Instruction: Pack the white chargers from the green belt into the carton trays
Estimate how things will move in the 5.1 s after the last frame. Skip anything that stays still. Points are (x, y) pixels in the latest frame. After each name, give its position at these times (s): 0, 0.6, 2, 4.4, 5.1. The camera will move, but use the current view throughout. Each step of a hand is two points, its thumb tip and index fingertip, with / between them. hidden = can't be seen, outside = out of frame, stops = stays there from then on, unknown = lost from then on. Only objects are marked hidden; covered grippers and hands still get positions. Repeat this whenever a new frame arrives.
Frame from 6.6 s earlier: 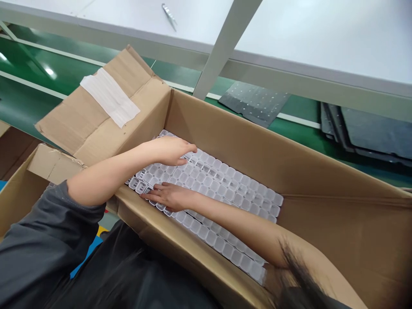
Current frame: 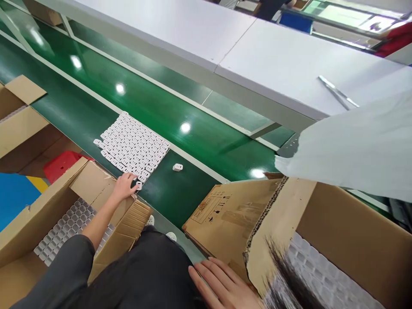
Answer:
row of four white chargers: (137, 186) (141, 183) (142, 179) (37, 216) (60, 229)
left hand: (136, 182)/(136, 175) (138, 193)/(137, 194) (137, 188)/(133, 189) outside (23, 199)/(80, 208)

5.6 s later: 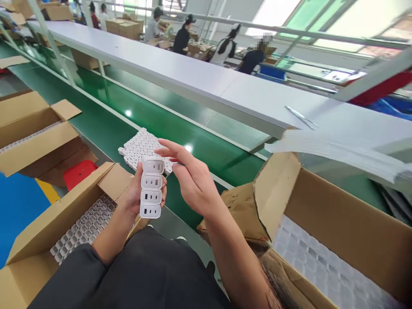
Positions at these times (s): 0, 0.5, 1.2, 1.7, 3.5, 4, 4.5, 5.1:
row of four white chargers: (151, 188) (218, 226) (388, 273) (273, 235) hidden hidden hidden hidden
left hand: (142, 159)/(165, 178) (214, 219)/(216, 202) (405, 302)/(370, 265) (280, 250)/(274, 233) (151, 178)/(153, 177) (180, 171)/(180, 159) stops
right hand: (177, 164)/(156, 141) outside (409, 266)/(371, 251) (301, 246)/(286, 241) unknown

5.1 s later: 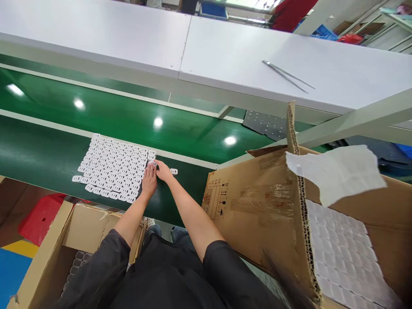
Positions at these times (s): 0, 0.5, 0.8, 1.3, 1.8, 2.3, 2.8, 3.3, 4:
row of four white chargers: (151, 167) (153, 172) (154, 172) (154, 175) (155, 181) (156, 186) (158, 185) (158, 183) (166, 183)
single white charger: (174, 172) (174, 172) (174, 172) (174, 172) (174, 172) (174, 172) (174, 172) (174, 176) (174, 183)
left hand: (154, 176)/(155, 166) (156, 176)/(157, 169) (155, 174)/(158, 168) (156, 184)/(158, 177) (155, 186)/(156, 178) (158, 188)/(157, 177) (163, 189)/(157, 176) (162, 187)/(157, 179) (167, 188)/(162, 177)
right hand: (159, 170)/(153, 161) (158, 173)/(156, 165) (162, 180)/(161, 168) (160, 177)/(154, 169) (159, 182)/(158, 172) (160, 184)/(161, 183) (172, 180)/(169, 175) (169, 178)/(161, 171) (173, 188)/(170, 175)

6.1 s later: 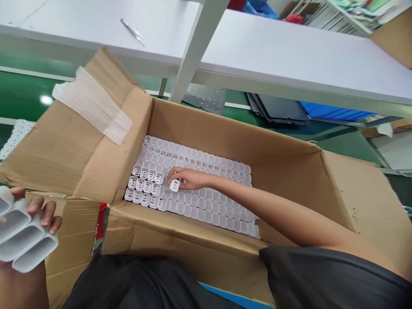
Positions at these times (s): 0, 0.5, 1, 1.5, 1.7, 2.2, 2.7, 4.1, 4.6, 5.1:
row of four white chargers: hidden hidden (58, 246) (105, 236) (138, 224) (182, 151) (147, 164) hidden hidden hidden
single white charger: (174, 185) (164, 190) (165, 193) (163, 191) (165, 194) (165, 194) (165, 194) (165, 194) (165, 194) hidden
right hand: (178, 186)/(167, 187) (168, 197)/(164, 184) (164, 186)/(166, 189) (168, 183)/(168, 183) (183, 194)/(173, 171) (186, 165)/(173, 138) (157, 166)/(139, 168) (148, 154)/(136, 153) unknown

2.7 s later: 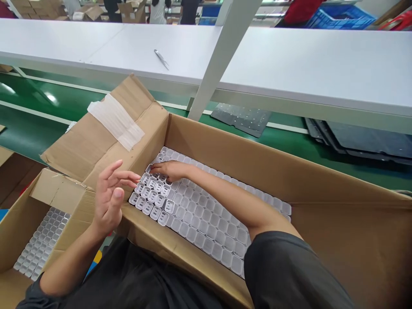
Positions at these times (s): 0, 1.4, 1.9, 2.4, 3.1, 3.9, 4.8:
left hand: (119, 189)/(121, 162) (117, 244)/(125, 248) (83, 171)/(85, 170) (105, 163)/(103, 152) (104, 168)/(105, 157) (105, 159)/(102, 153) (84, 151)/(94, 151)
right hand: (167, 177)/(149, 175) (153, 162)/(142, 159) unknown

